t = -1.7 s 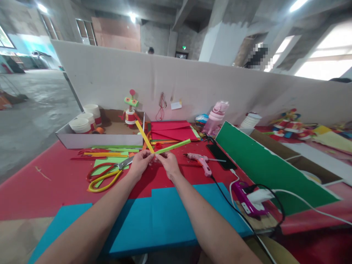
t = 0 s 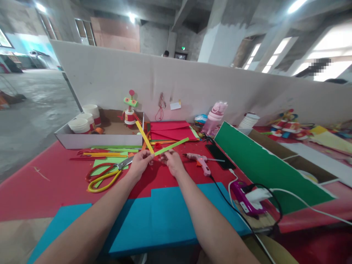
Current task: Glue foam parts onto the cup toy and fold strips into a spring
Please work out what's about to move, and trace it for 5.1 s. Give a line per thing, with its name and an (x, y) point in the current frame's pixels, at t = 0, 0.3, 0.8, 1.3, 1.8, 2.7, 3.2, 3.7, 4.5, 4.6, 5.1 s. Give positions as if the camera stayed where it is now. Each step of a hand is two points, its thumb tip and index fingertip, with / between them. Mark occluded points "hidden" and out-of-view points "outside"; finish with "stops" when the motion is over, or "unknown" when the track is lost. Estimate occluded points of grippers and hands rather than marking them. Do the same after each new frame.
right hand: (164, 148)/(165, 151) (155, 154)/(156, 154) (155, 155)/(156, 153) (156, 154)/(158, 153) (155, 154)/(158, 154) (156, 154)/(158, 154) (154, 155)/(156, 153) stops

